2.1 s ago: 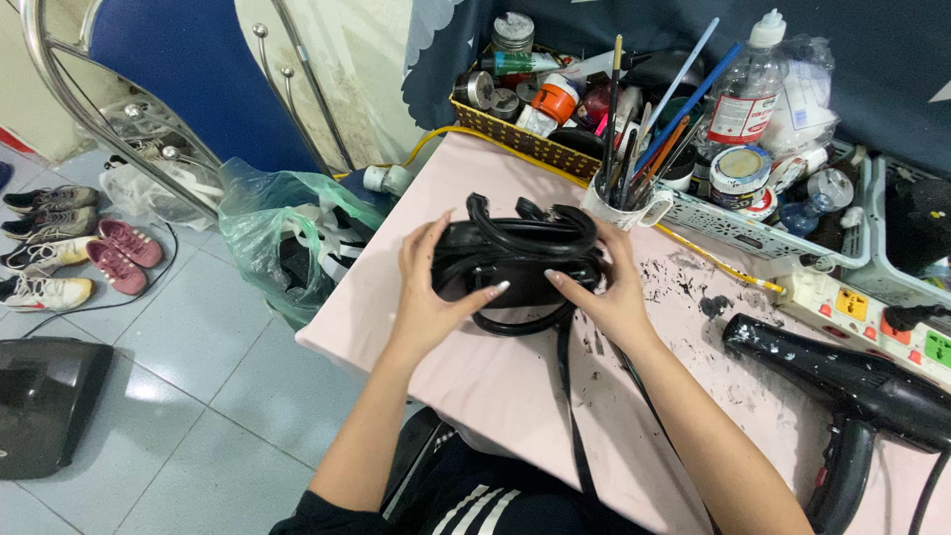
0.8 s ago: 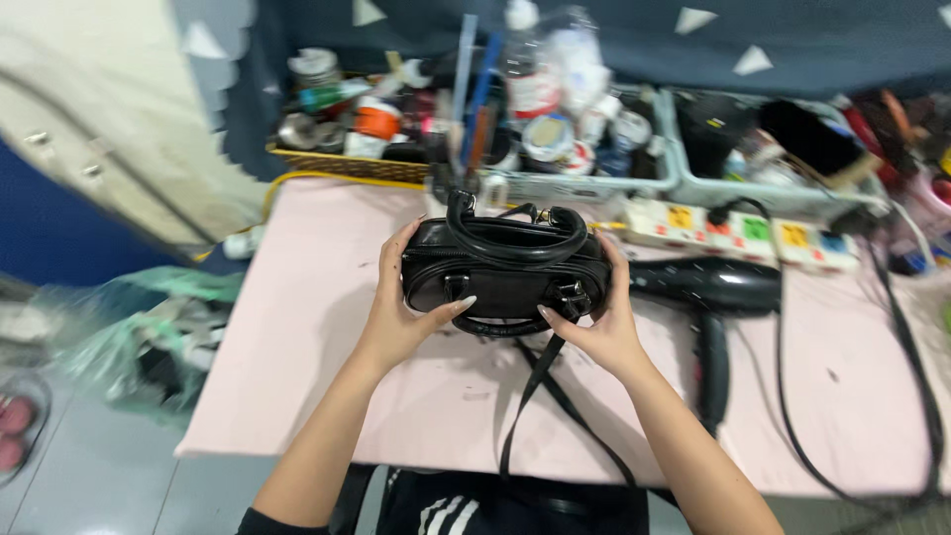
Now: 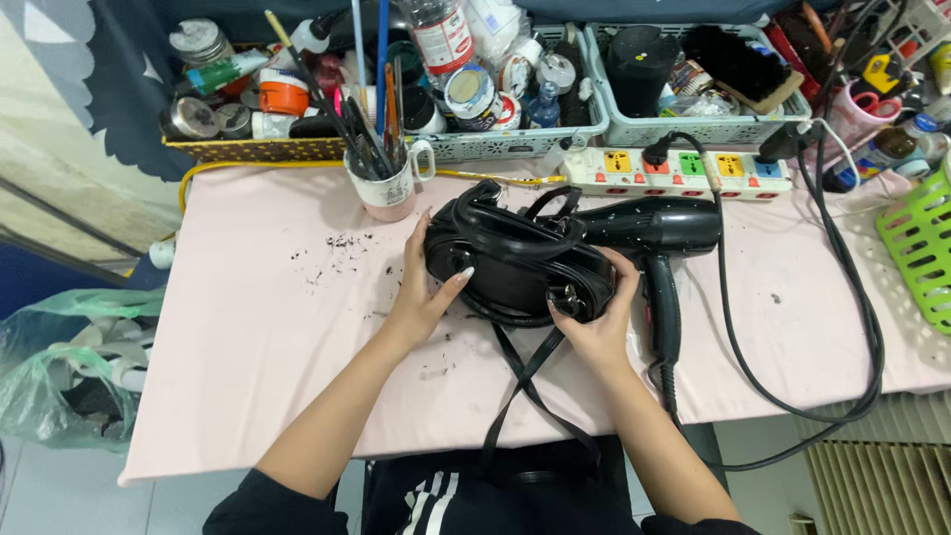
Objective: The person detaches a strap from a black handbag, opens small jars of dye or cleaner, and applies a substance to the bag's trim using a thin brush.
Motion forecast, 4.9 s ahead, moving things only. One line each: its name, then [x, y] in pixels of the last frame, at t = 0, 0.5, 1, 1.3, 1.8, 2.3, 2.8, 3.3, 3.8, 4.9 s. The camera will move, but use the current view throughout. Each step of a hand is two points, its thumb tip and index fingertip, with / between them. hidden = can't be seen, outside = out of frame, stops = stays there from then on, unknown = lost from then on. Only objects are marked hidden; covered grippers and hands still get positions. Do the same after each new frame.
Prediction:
black leather handbag: [517, 265] [423, 283] [400, 285] [417, 255] [324, 167] [250, 192] [444, 257] [449, 281] [456, 275] [450, 256]
black shoulder strap: [525, 380] [446, 424] [481, 396] [489, 400] [604, 365] [600, 370] [596, 374] [593, 367] [590, 377] [573, 369]
left hand: [465, 276]/[423, 215] [329, 279]/[377, 250] [326, 263]/[358, 245] [339, 215]/[377, 205] [190, 149]/[240, 125] [124, 184]/[145, 155] [424, 218]/[400, 198] [453, 211]/[421, 196] [436, 272]/[411, 214] [461, 304]/[456, 274]
right hand: [550, 302]/[603, 252] [453, 378]/[491, 310] [479, 340]/[474, 299] [499, 314]/[495, 245] [662, 277]/[629, 260] unknown

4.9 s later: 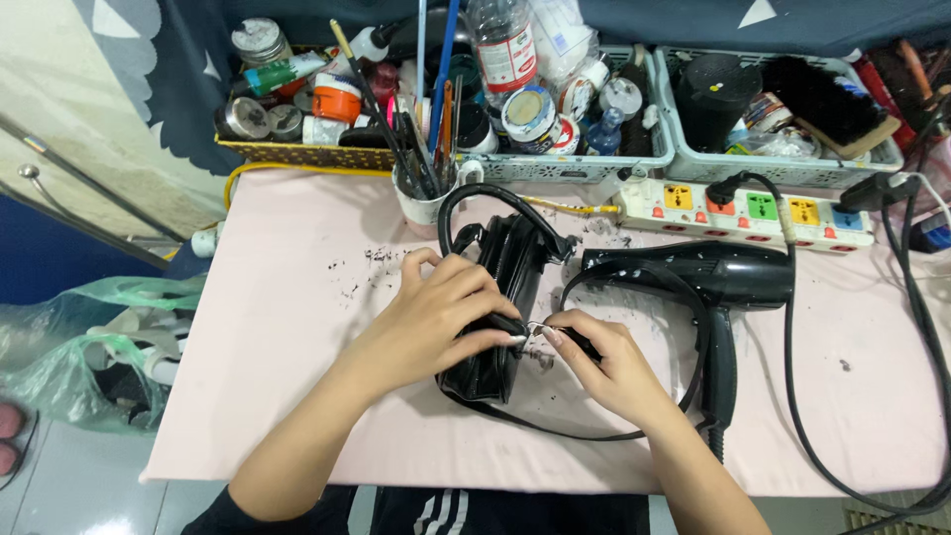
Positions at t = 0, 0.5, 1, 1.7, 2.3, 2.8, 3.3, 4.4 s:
black shoulder strap: [624, 431] [646, 410] [634, 423] [632, 422] [589, 434] [573, 447] [564, 434] [555, 431]
left hand: [510, 351]/[507, 317] [504, 361]/[494, 326] [505, 355]/[500, 333] [495, 374]/[493, 350] [494, 375]/[499, 358] [512, 387]/[499, 364] [504, 373]/[497, 364] [493, 381]/[492, 368]
right hand: [551, 340]/[547, 334] [517, 329]/[520, 342] [520, 313]/[512, 330] [513, 321]/[513, 340] [514, 326]/[526, 346] [517, 346]/[528, 355] [509, 336]/[517, 357] [509, 334]/[529, 366]

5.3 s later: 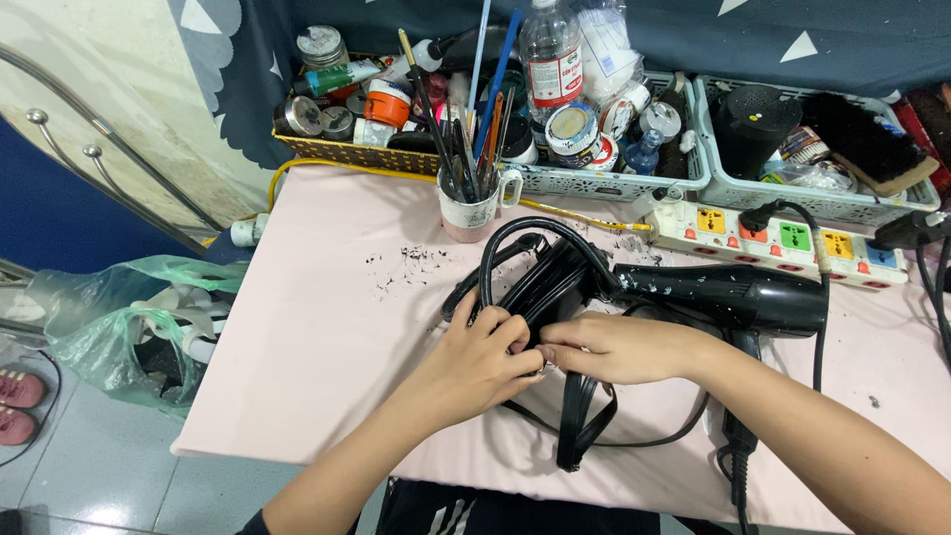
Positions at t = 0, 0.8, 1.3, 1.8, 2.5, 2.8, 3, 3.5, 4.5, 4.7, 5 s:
black leather handbag: [541, 297] [539, 301] [538, 297] [544, 313] [530, 304] [529, 315] [564, 322] [587, 327] [571, 299] stops
black shoulder strap: [587, 424] [580, 431] [571, 431] [610, 377] [656, 387] [677, 416] [677, 416] [568, 476] [601, 476] [605, 458] [710, 470]
left hand: [536, 380]/[525, 364] [538, 384]/[523, 367] [537, 379]/[522, 367] [523, 394]/[515, 387] [519, 339]/[497, 286] [497, 312]/[489, 310] [538, 314]/[538, 317] [571, 362]/[565, 348] [592, 341]/[558, 337] [585, 345]/[554, 337] [579, 362]/[556, 337]
right hand: [546, 355]/[563, 361] [550, 359]/[556, 353] [542, 338]/[546, 353] [624, 281]/[617, 288] [654, 328]/[664, 304] [553, 398]/[570, 310] [556, 379]/[598, 294] [617, 378]/[659, 328] [587, 363]/[586, 346] [613, 349]/[600, 345] [608, 336]/[603, 339]

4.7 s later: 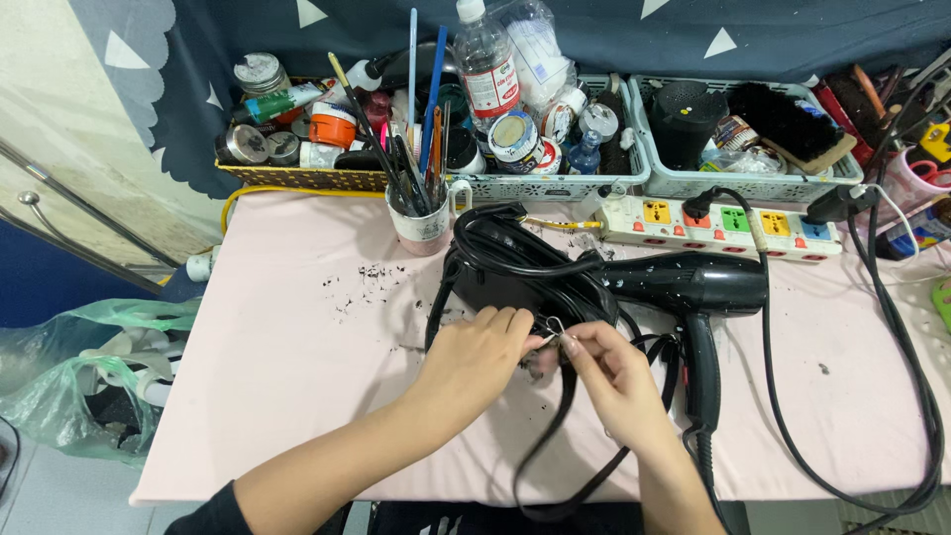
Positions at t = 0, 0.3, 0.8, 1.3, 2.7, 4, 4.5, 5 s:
black leather handbag: [523, 297] [523, 297] [508, 302] [505, 311] [526, 301] [545, 335] stops
black shoulder strap: [553, 453] [647, 453] [641, 450] [658, 456] [685, 449] [644, 301] [662, 223] [273, 189]
left hand: [539, 344]/[510, 340] [536, 362]/[512, 339] [529, 360]/[510, 353] [538, 366]/[542, 354] [578, 343]/[566, 335] [376, 333]/[373, 311] [630, 356]/[511, 176] [226, 223]/[250, 195]
right hand: [568, 345]/[556, 343] [561, 334]/[558, 337] [578, 319]/[572, 340] [563, 335]/[575, 346] [581, 325]/[597, 330] [650, 286]/[652, 273] [670, 93]/[662, 122] [466, 234]/[444, 199]

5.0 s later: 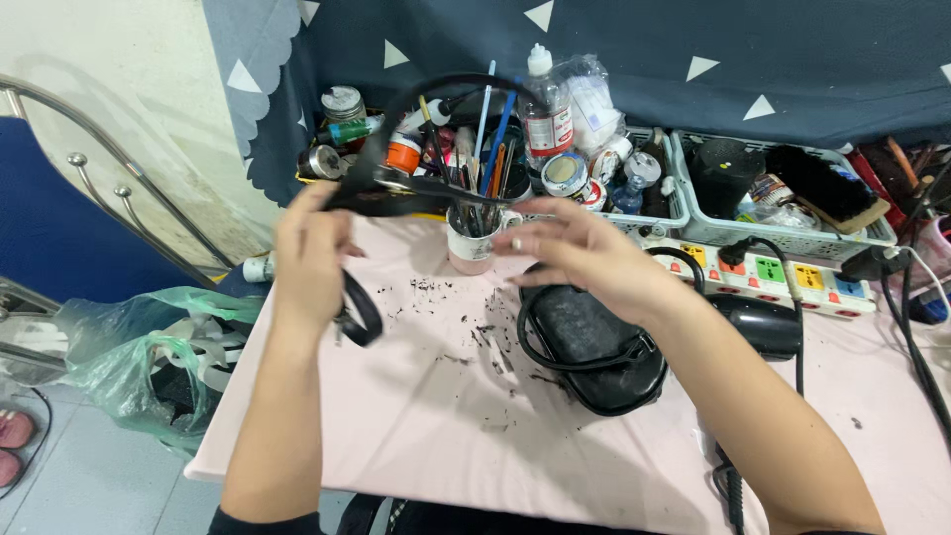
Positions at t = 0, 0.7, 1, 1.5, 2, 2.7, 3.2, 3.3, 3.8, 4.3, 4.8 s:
black leather handbag: [594, 348] [594, 348] [594, 348] [589, 324] [621, 258] [552, 334] [552, 334] [556, 331] [560, 338] [557, 342] [561, 335]
black shoulder strap: [386, 186] [374, 58] [404, 97] [380, 140] stops
left hand: [337, 211]/[357, 191] [380, 79]/[372, 67] [399, 140]/[413, 112] [530, 279]/[538, 261] [515, 293]/[491, 243] [484, 306]/[482, 282] [501, 278]/[517, 288] [511, 280]/[523, 284] [521, 325]/[524, 304] [517, 349]/[511, 328] [516, 348]/[508, 334]
right hand: [534, 241]/[515, 211] [622, 281]/[607, 267] [666, 303]/[686, 276] [623, 311]/[644, 314] [660, 305]/[681, 304] [605, 364]/[649, 332] [610, 356]/[633, 359] [615, 350]/[637, 358] [656, 341]/[664, 345] [641, 358]/[640, 316] [621, 266]/[615, 252]

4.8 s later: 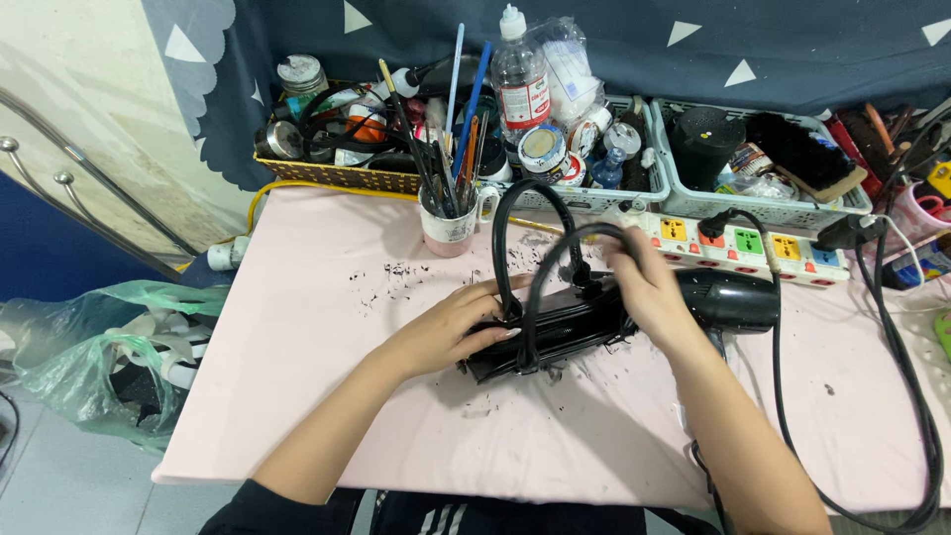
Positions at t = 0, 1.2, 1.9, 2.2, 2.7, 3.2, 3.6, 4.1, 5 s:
black leather handbag: [550, 324] [549, 298] [543, 305] [547, 309] [516, 332] [516, 334] [516, 331] [522, 354] [524, 353]
left hand: [503, 338]/[494, 324] [490, 345]/[449, 303] [491, 343]/[446, 301] [415, 307]/[389, 280] [400, 339]/[352, 289] [484, 331]/[482, 279] [480, 299]/[469, 268] [491, 320]/[492, 267] [558, 299]/[556, 262]
right hand: [610, 247]/[604, 232] [580, 329]/[584, 291] [569, 348]/[573, 297] [586, 331]/[586, 291] [563, 336]/[580, 284] [539, 368]/[563, 280] [550, 331]/[574, 277] [588, 311]/[584, 290] [600, 216]/[625, 190]

